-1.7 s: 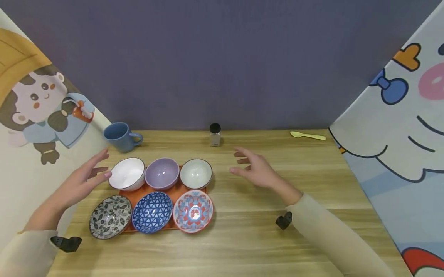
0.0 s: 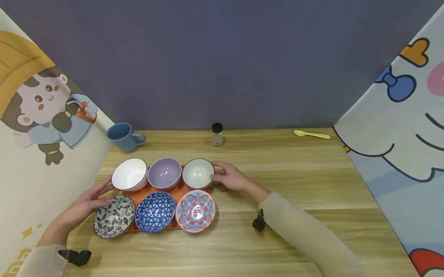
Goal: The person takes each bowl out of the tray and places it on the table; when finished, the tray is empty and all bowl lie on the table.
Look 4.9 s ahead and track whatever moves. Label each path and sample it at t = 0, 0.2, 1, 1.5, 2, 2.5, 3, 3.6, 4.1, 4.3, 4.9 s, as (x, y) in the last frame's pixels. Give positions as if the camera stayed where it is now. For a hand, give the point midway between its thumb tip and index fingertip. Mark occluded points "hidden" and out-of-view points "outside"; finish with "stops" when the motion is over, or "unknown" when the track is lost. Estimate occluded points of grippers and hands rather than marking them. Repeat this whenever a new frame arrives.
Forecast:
pale green bowl with dark rim: (198, 174) (198, 174) (199, 174) (201, 174) (202, 173) (209, 170) (240, 160) (279, 155) (305, 160) (316, 162) (335, 168)
purple bowl: (165, 174) (165, 174) (165, 174) (168, 173) (169, 173) (169, 173) (172, 173) (173, 172) (173, 172) (175, 172) (177, 171)
white bowl with dark rim: (130, 175) (130, 175) (130, 174) (134, 173) (134, 174) (135, 175) (138, 176) (138, 176) (138, 176) (141, 177) (143, 177)
right hand: (212, 170) (211, 170) (212, 168) (215, 167) (215, 166) (223, 163) (256, 154) (298, 152) (325, 159) (337, 162) (356, 171)

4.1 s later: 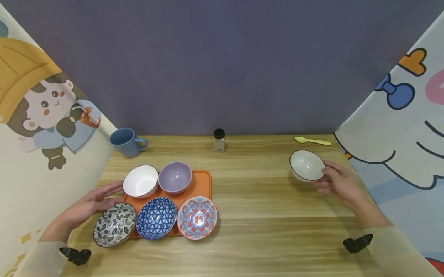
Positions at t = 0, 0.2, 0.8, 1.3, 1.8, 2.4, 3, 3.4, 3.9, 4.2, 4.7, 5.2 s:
pale green bowl with dark rim: (307, 166) (319, 168) (337, 174) stops
purple bowl: (176, 178) (178, 178) (180, 177) (180, 177) (180, 177) (180, 177) (186, 176) stops
white bowl with dark rim: (141, 182) (143, 182) (146, 183) (145, 183) (145, 183) (145, 183) (152, 184) stops
left hand: (118, 194) (119, 195) (120, 197) (120, 198) (123, 194) (124, 192) stops
right hand: (327, 165) (339, 168) (358, 178) (359, 180) (363, 177) (299, 156) (226, 172) (216, 170) (204, 170) (201, 171) stops

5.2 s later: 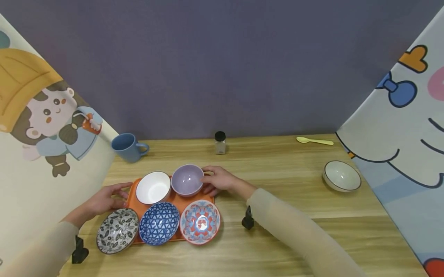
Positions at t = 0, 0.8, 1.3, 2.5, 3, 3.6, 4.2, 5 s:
purple bowl: (187, 180) (187, 180) (190, 179) (250, 165) (283, 171) (297, 176) (300, 176) (301, 177)
right hand: (201, 176) (201, 175) (203, 173) (267, 161) (302, 170) (318, 178) (320, 180) (320, 182)

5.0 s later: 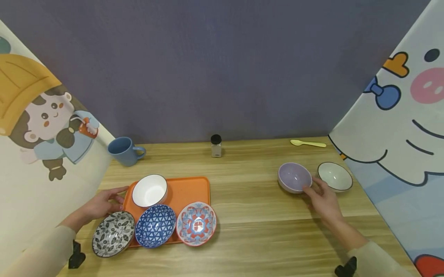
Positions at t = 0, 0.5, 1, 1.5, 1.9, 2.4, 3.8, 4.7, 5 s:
white bowl with dark rim: (150, 191) (150, 191) (150, 191) (150, 191) (150, 191) (150, 191) (150, 191) (152, 186) (161, 178)
right hand: (313, 183) (307, 174) (244, 168) (195, 167) (176, 174) (166, 180) (161, 180) (163, 173) (174, 166)

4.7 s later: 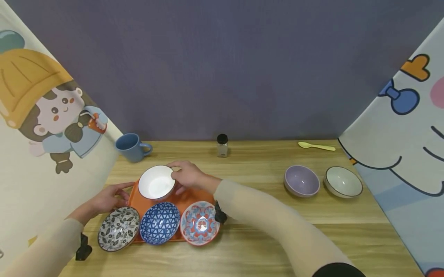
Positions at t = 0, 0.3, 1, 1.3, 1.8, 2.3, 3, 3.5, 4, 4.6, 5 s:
white bowl with dark rim: (157, 183) (166, 176) (211, 166) (228, 174) (243, 185) (253, 183) stops
right hand: (169, 171) (179, 164) (225, 157) (242, 166) (260, 180) (271, 181) (273, 184) (273, 184) (277, 179) (233, 202) (221, 210)

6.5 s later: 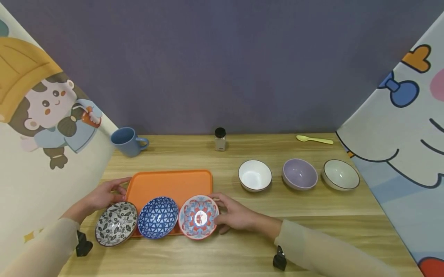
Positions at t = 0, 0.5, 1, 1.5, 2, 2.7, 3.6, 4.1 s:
red and blue floral bowl: (198, 217) (199, 218) (199, 219) (207, 211) (230, 207) (311, 190) (359, 215) (363, 218)
right hand: (211, 211) (211, 208) (212, 207) (222, 201) (246, 197) (333, 191) (387, 221) (391, 226)

